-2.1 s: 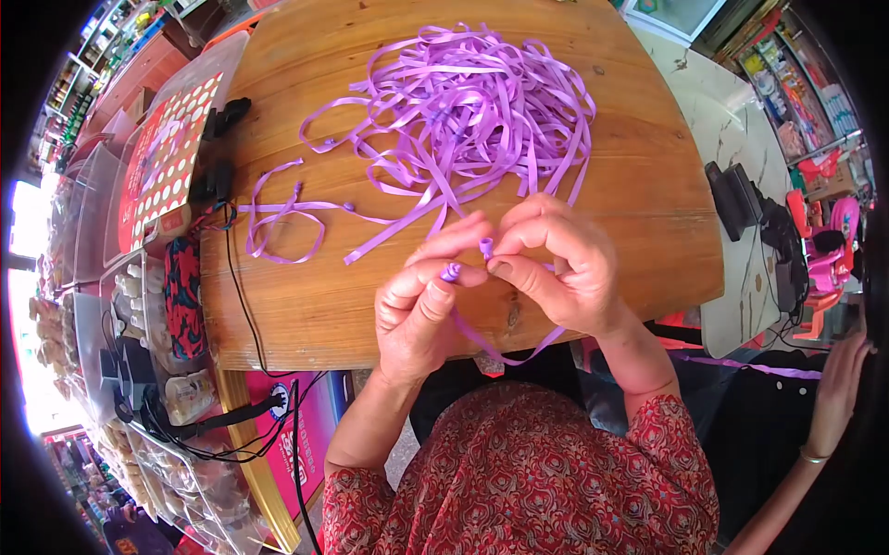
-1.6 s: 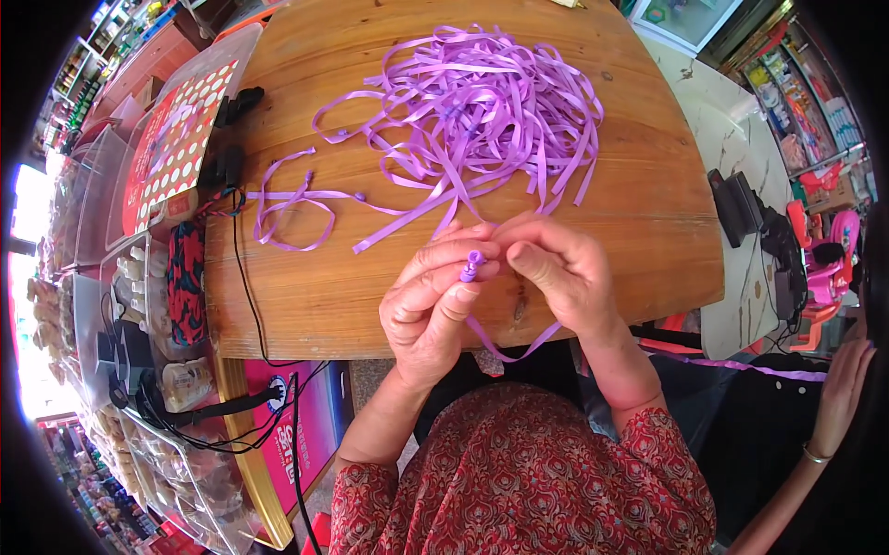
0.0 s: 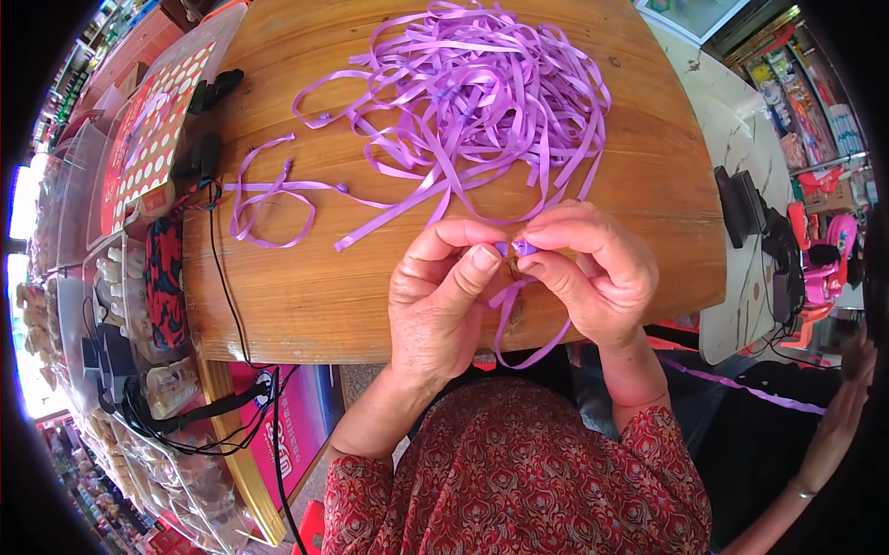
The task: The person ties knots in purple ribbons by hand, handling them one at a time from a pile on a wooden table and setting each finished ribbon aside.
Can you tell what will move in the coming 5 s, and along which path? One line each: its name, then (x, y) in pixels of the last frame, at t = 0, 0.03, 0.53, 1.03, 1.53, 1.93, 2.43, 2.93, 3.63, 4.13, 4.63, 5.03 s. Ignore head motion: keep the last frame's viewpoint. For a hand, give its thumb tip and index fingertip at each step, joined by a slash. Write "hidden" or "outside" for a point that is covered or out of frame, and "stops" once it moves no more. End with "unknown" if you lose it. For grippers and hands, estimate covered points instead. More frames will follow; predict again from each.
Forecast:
purple ribbon with clasp: (508, 298) (510, 298) (530, 305) (516, 315) (514, 310) (518, 304) (514, 292) (518, 297) (525, 307) (532, 306) (498, 278) (504, 278)
left hand: (488, 247)/(492, 230) (489, 247)/(494, 230) (492, 261)/(494, 246) (507, 271)/(498, 266) (495, 246)/(487, 240) (510, 263)/(498, 254) (503, 254)/(489, 246) (506, 257)/(494, 246) (515, 278)/(499, 265) (520, 277)/(504, 264) (489, 249)/(482, 230) (504, 237)/(494, 211)
right hand: (522, 260)/(532, 236) (522, 262)/(534, 237) (518, 278)/(533, 253) (521, 287)/(535, 259) (515, 263)/(532, 214) (526, 268)/(540, 248) (530, 263)/(514, 245) (525, 261)/(534, 229) (533, 276)/(545, 258) (532, 279)/(544, 259) (507, 263)/(511, 213) (520, 239)/(525, 210)

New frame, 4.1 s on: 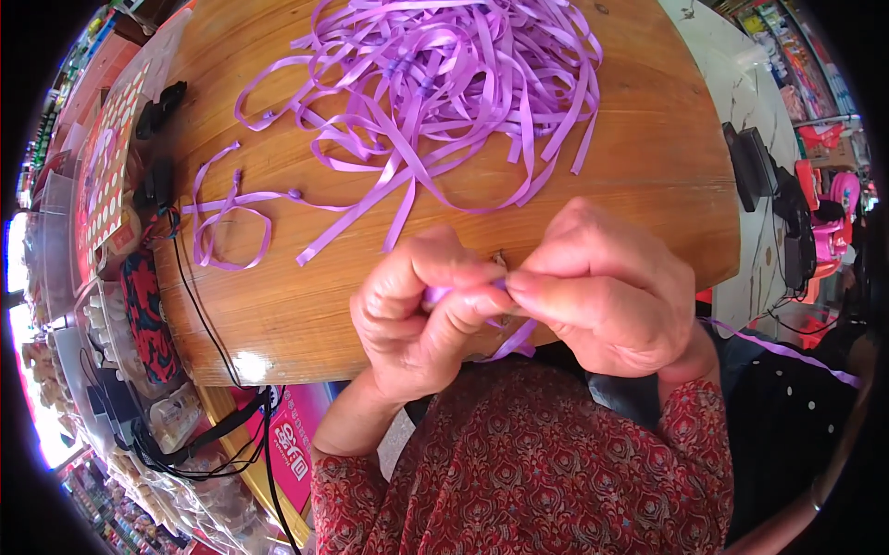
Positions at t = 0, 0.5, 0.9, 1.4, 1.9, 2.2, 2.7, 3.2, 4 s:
purple ribbon with clasp: (517, 337) (470, 307) (480, 302) (495, 297) (494, 302) (496, 297) (483, 299) (478, 318) (479, 291)
left hand: (501, 299)/(479, 282) (456, 270)/(445, 245) (477, 246)/(461, 214) (485, 252)/(478, 223) (496, 264)/(486, 246) (497, 269)/(486, 249) (497, 275)/(486, 262) (496, 302)/(492, 290) (482, 266)/(485, 267)
right hand: (516, 299)/(528, 280) (482, 283)/(480, 222) (498, 248)/(499, 214) (503, 243)/(499, 219) (509, 256)/(504, 229) (511, 268)/(498, 229) (512, 277)/(513, 235) (504, 297)/(509, 264) (503, 290)/(494, 236)

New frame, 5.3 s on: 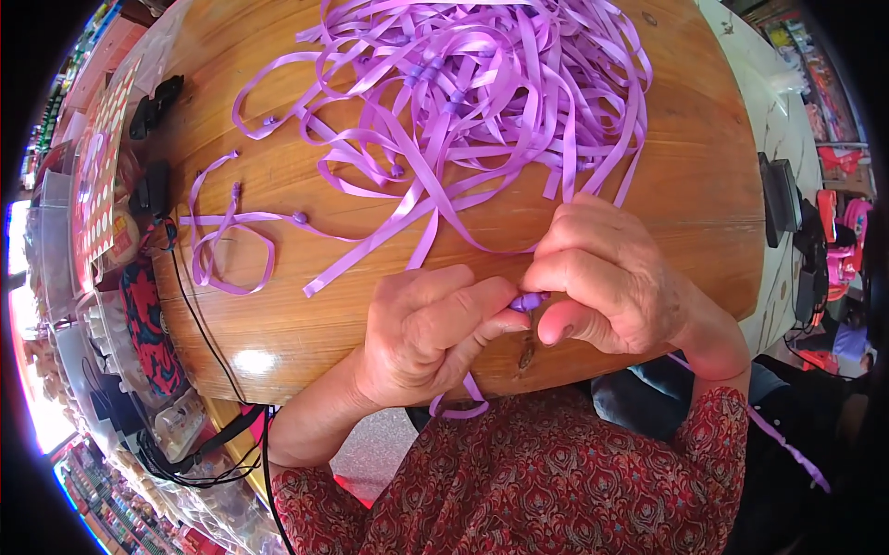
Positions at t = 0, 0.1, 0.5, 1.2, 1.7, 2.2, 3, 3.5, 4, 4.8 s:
purple ribbon with clasp: (472, 387) (471, 385) (507, 375) (505, 369) (503, 365) (499, 350) (505, 349) (503, 348) (493, 375) (493, 360)
left hand: (518, 322)/(509, 292) (521, 323)/(511, 295) (525, 359)/(518, 328) (528, 377)/(524, 356) (522, 327)/(511, 303) (511, 316)/(499, 289) (485, 287)/(485, 257) (499, 284)/(490, 226) (476, 287)/(495, 257) (489, 293)/(501, 236)
right hand: (533, 340)/(544, 284) (532, 345)/(546, 288) (523, 373)/(554, 321) (526, 380)/(559, 340) (596, 327)/(524, 268) (523, 312)/(509, 275) (529, 281)/(514, 254) (523, 262)/(508, 208) (495, 284)/(461, 217) (519, 279)/(482, 212)

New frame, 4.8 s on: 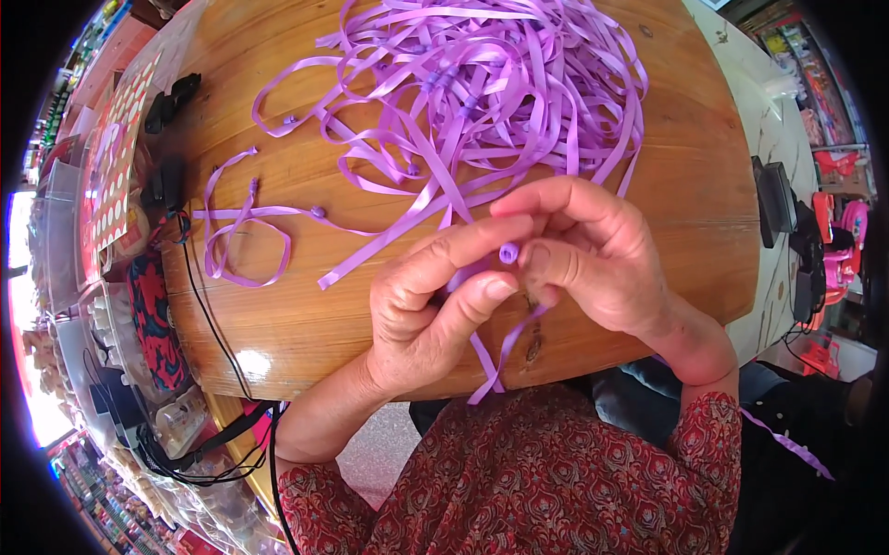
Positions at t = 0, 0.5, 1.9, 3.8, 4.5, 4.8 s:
purple ribbon with clasp: (508, 341) (534, 355) (535, 339) (551, 356) (539, 367) (543, 348)
left hand: (504, 278)/(515, 225) (466, 254)/(478, 218) (505, 278)/(506, 257) (541, 387)/(543, 356) (537, 438)/(536, 417) (548, 369)/(537, 337)
right hand: (532, 264)/(497, 204) (548, 244)/(534, 205) (539, 270)/(533, 246) (553, 384)/(567, 356) (565, 443)/(568, 411) (545, 382)/(562, 329)

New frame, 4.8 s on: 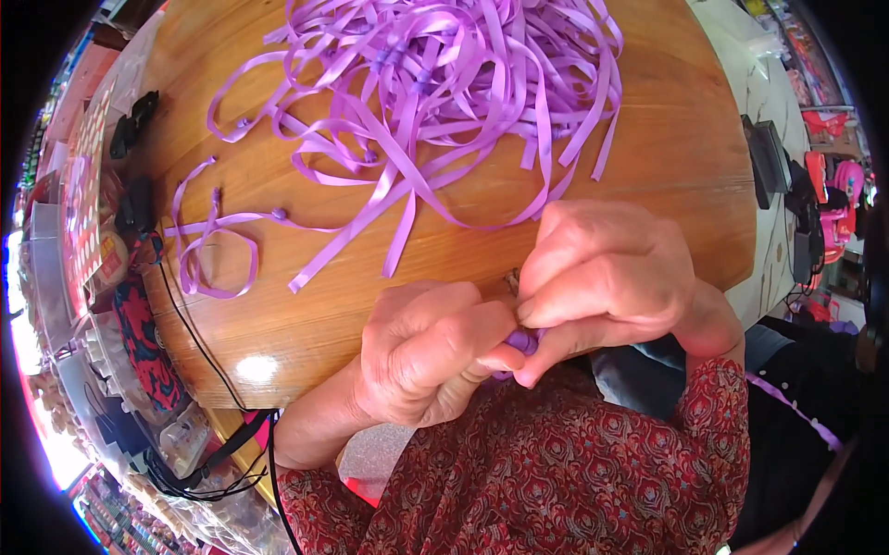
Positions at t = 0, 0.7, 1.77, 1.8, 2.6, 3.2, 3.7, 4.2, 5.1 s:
purple ribbon with clasp: (521, 343) (515, 351) (511, 341) (512, 340) (504, 352) (506, 350) (506, 362) (530, 332) (535, 334)
left hand: (529, 365)/(513, 331) (511, 317)/(501, 294) (514, 313)/(503, 298) (514, 313)/(501, 297) (513, 308)/(506, 298) (517, 321)/(506, 297) (515, 339)/(513, 317) (524, 348)/(523, 325) (525, 324)/(507, 338)
right hand: (527, 380)/(539, 323) (525, 326)/(533, 290) (537, 381)/(537, 280) (536, 377)/(535, 277) (521, 301)/(490, 279) (529, 323)/(527, 284) (527, 340)/(533, 294) (536, 347)/(550, 300) (538, 352)/(552, 304)

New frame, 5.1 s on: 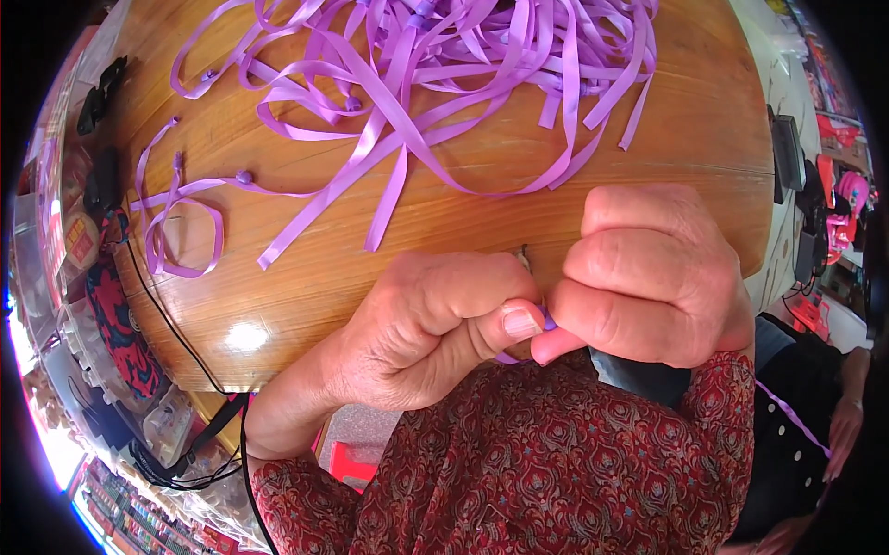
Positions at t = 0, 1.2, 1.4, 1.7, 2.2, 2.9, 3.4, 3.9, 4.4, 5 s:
purple ribbon with clasp: (547, 322) (509, 363) (523, 264) (523, 252) (771, 100) (723, 92) (723, 92) (723, 92) (723, 92) hidden
purple ribbon with clasp: hidden hidden hidden hidden hidden hidden outside hidden hidden (821, 82)
left hand: (543, 317)/(518, 331) (542, 321)/(527, 340) (470, 231)/(515, 263) (433, 201)/(509, 229) (410, 156)/(403, 114) (409, 133)/(395, 116) (422, 117)/(405, 110) unknown
right hand: (552, 347)/(577, 294) (539, 321)/(568, 288) (565, 340)/(559, 246) (557, 248)/(551, 203) unknown

